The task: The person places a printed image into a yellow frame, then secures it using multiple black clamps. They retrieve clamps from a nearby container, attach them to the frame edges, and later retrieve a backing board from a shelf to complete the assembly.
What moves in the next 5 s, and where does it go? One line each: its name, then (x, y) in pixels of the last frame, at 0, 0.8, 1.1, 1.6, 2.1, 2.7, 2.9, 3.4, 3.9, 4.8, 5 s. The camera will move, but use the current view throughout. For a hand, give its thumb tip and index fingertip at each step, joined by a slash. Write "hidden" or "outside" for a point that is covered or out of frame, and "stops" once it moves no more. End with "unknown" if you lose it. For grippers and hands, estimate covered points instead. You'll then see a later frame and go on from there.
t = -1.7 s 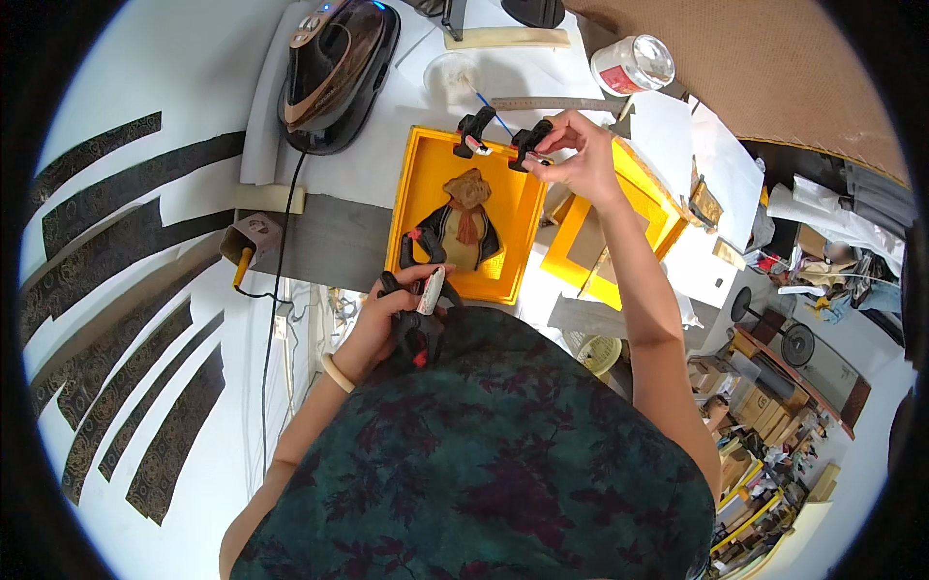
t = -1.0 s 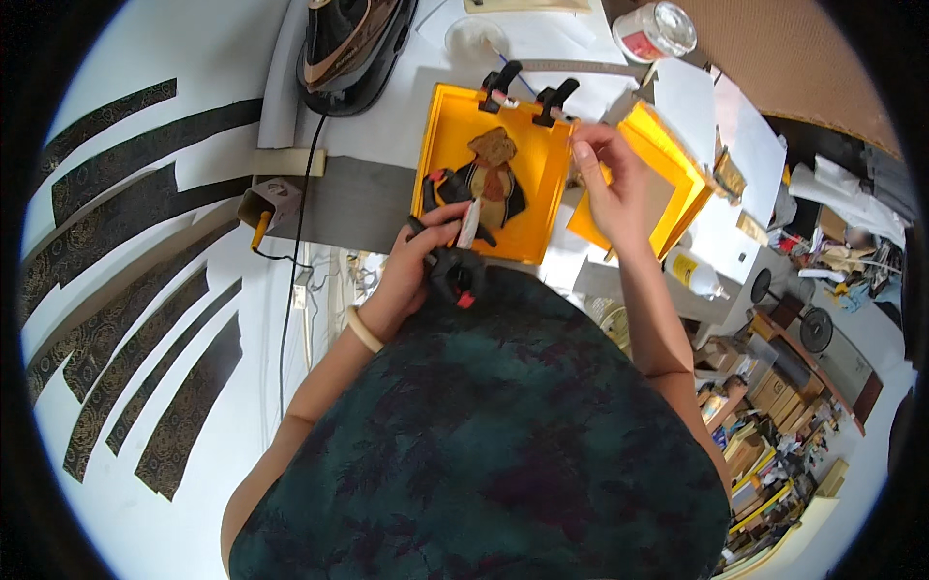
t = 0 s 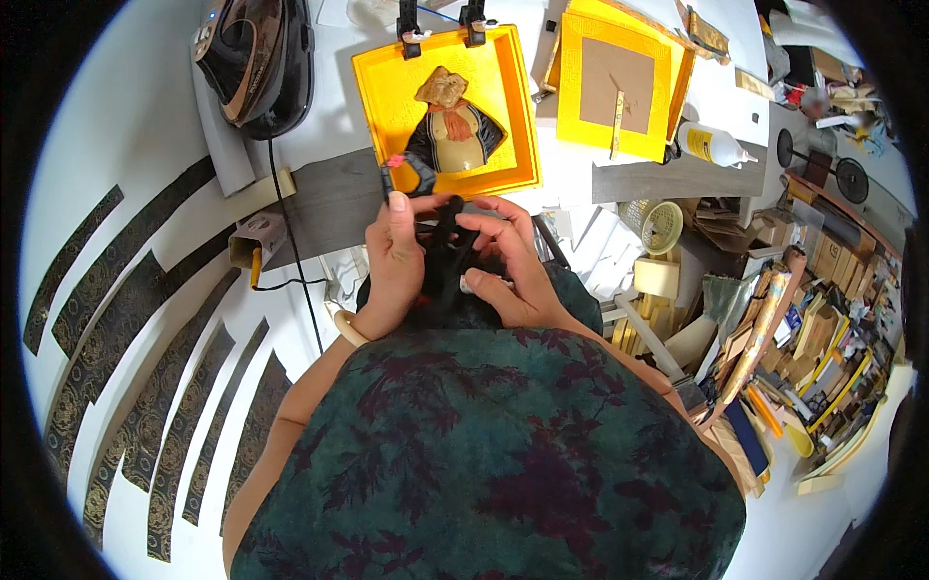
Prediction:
black spring clamp: (453, 261) (491, 268) (503, 287) (547, 239) (514, 203) stops
black spring clamp: (406, 177) (378, 198) (458, 239) (436, 254) (407, 261) (456, 280) (409, 270) (417, 267) (432, 276) (444, 215) (442, 219)
black spring clamp: hidden (432, 248) (451, 272) (475, 302) (449, 304) (441, 327) (430, 352) (421, 358) (434, 326) (404, 314) (400, 312)
left hand: (396, 194)/(449, 207) (396, 229)/(436, 227) (486, 282)/(480, 270) (467, 273)/(471, 271) (426, 273)/(442, 276) (454, 310)/(453, 331) (395, 292)/(431, 283) (384, 289)/(420, 249) (401, 269)/(436, 245) (368, 268)/(402, 244) (361, 268)/(395, 244)
right hand: (471, 278)/(464, 224) (523, 278)/(538, 201) (524, 311)/(549, 213) (607, 212)/(570, 220) (539, 181)/(521, 190) (464, 247)/(422, 253) (459, 308)/(459, 261) (442, 324)/(449, 259) (482, 278)/(473, 226) (478, 192)/(459, 194) (469, 207)/(463, 187)

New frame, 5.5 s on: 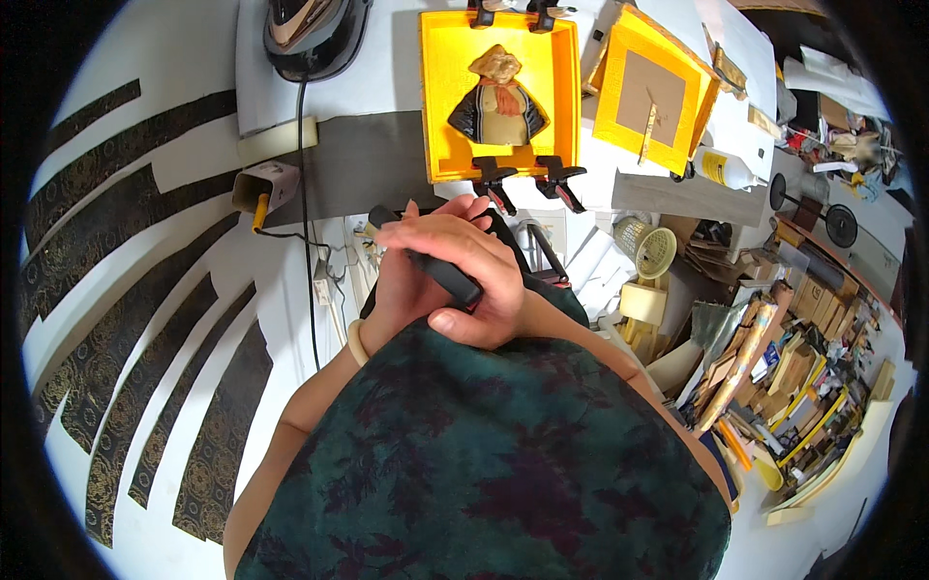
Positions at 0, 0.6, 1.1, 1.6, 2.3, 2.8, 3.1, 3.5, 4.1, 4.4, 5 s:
black spring clamp: (431, 264) (549, 171) (660, 136) (644, 129) (610, 58) (589, 54) stops
left hand: (404, 201)/(467, 195) (498, 111)/(541, 125) (607, 137)/(635, 145) (612, 114)/(613, 107) (502, 153)/(497, 138) (510, 173)/(507, 167) (511, 184)/(513, 178) (566, 154)/(570, 150) (735, 242)/(735, 241) (757, 234)/(756, 231) (754, 198)/(754, 192)
right hand: (435, 317)/(410, 231) (589, 211)/(607, 121) (708, 133)/(681, 108) (663, 71)/(609, 66) (633, 3)/(622, 34) (592, 15)/(581, 41) (619, 15)/(579, 29) (671, 168)/(667, 166) (684, 256)/(680, 256) (691, 221)/(686, 222) (713, 218)/(711, 221)

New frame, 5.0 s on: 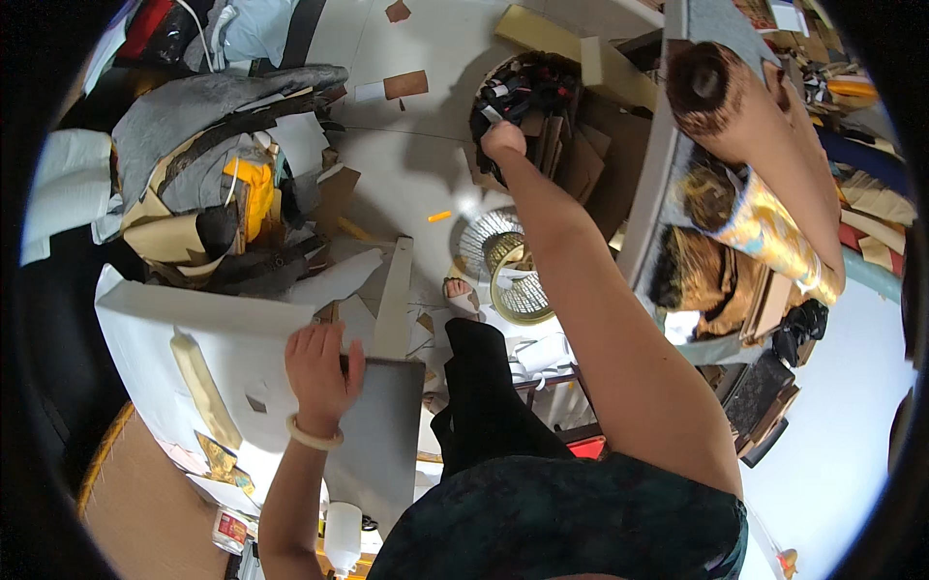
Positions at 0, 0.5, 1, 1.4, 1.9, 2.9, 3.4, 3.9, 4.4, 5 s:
black spring clamp with red label: hidden hidden hidden hidden (468, 26) outside outside (358, 574) outside outside
left hand: (356, 343)/(344, 329) (355, 370)/(344, 352) (358, 352)/(346, 350) (353, 361)/(345, 354) (369, 356)/(350, 341) outside outside outside outside outside
right hand: (487, 136)/(496, 132) (532, 76)/(546, 68) (529, 60)/(552, 68) (556, 60)/(567, 65) (495, 24)/(493, 26) outside outside outside outside outside

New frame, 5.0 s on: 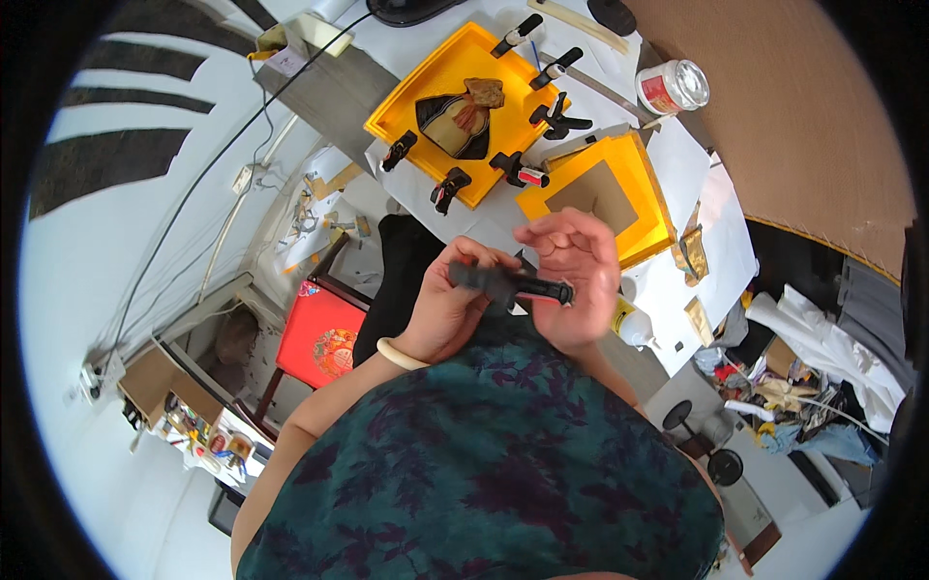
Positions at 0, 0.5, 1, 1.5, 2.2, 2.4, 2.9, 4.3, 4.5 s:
black spring clamp: (501, 284) (415, 157) (454, 30) (448, 29) hidden hidden hidden hidden hidden
left hand: (486, 265)/(489, 254) (440, 183)/(448, 154) (313, 101)/(325, 92) (319, 110)/(331, 104) (546, 231)/(557, 229) (619, 357)/(622, 352) (664, 428)/(661, 427) (647, 389)/(652, 381) (648, 386)/(652, 382)
right hand: (600, 281)/(556, 213) (413, 194)/(395, 145) outside/(456, 14) outside/(441, 12) (564, 312)/(568, 314) (602, 391)/(606, 392) (578, 430)/(576, 431) (603, 394)/(597, 395) (597, 401)/(597, 404)

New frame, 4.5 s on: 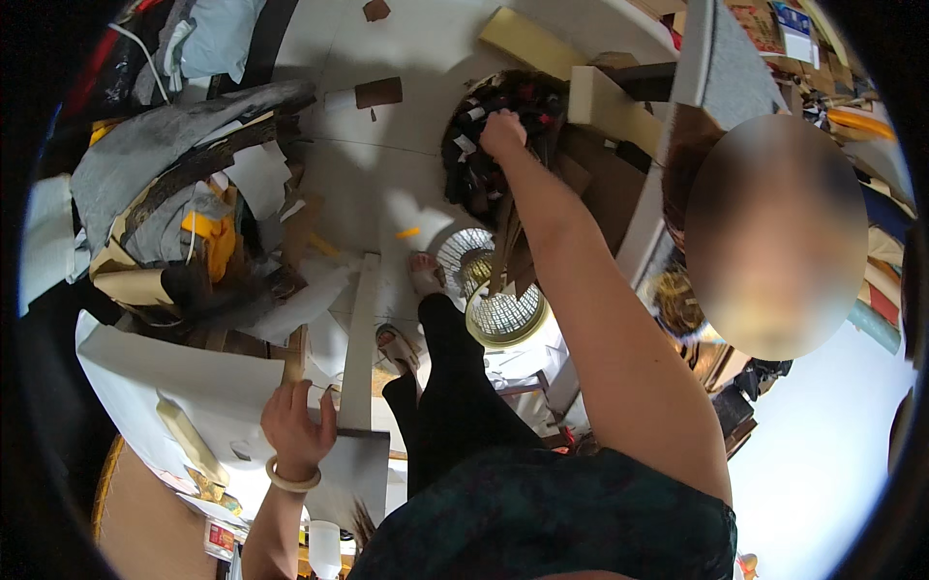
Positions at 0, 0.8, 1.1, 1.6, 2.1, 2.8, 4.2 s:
black spring clamp: hidden hidden (571, 71) (501, 142) hidden hidden (494, 143)
left hand: (325, 398)/(311, 389) (321, 422)/(308, 399) (320, 415)/(307, 395) (317, 411)/(306, 391) (319, 411)/(307, 389) (319, 409)/(310, 390) (316, 401)/(308, 387)
right hand: (486, 136)/(495, 120) (536, 89)/(534, 80) (566, 68)/(571, 60) (497, 121)/(476, 114) (553, 83)/(548, 75) (516, 144)/(508, 132) (499, 158)/(505, 135)

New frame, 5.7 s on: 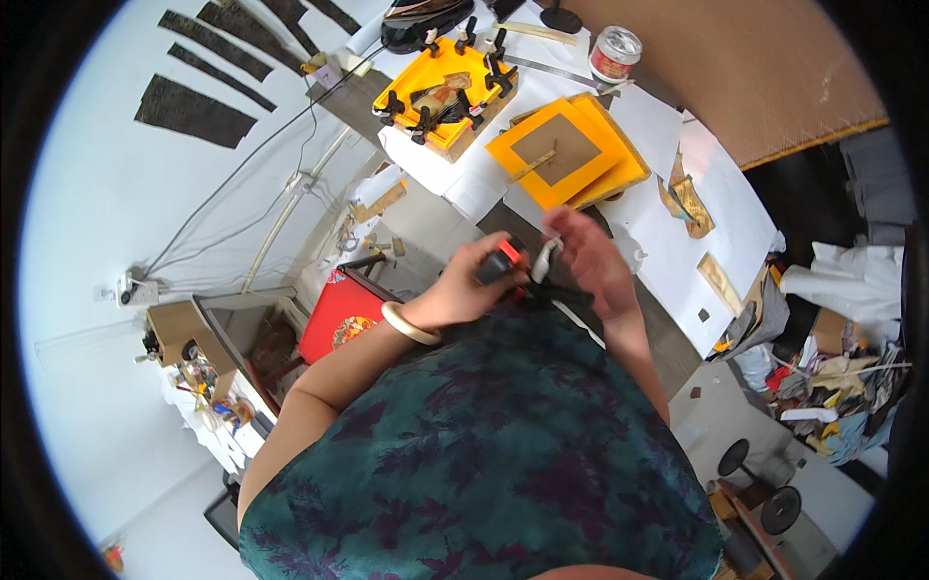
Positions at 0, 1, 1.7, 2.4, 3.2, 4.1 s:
black spring clamp: (549, 284) (385, 50) (386, 76) (375, 55) stops
black spring clamp: (499, 262) (298, 105) (292, 105) (328, 41) (393, 26) (385, 31)
left hand: (525, 279)/(523, 268) (326, 106)/(326, 107) (314, 105)/(318, 106) (320, 52)/(368, 50) (342, 58)/(364, 57) (322, 64)/(348, 64)
right hand: (582, 240)/(548, 220) (398, 23)/(398, 37) (386, 58)/(385, 68) (347, 36)/(363, 28) (413, 10)/(406, 35) (505, 13)/(492, 24)

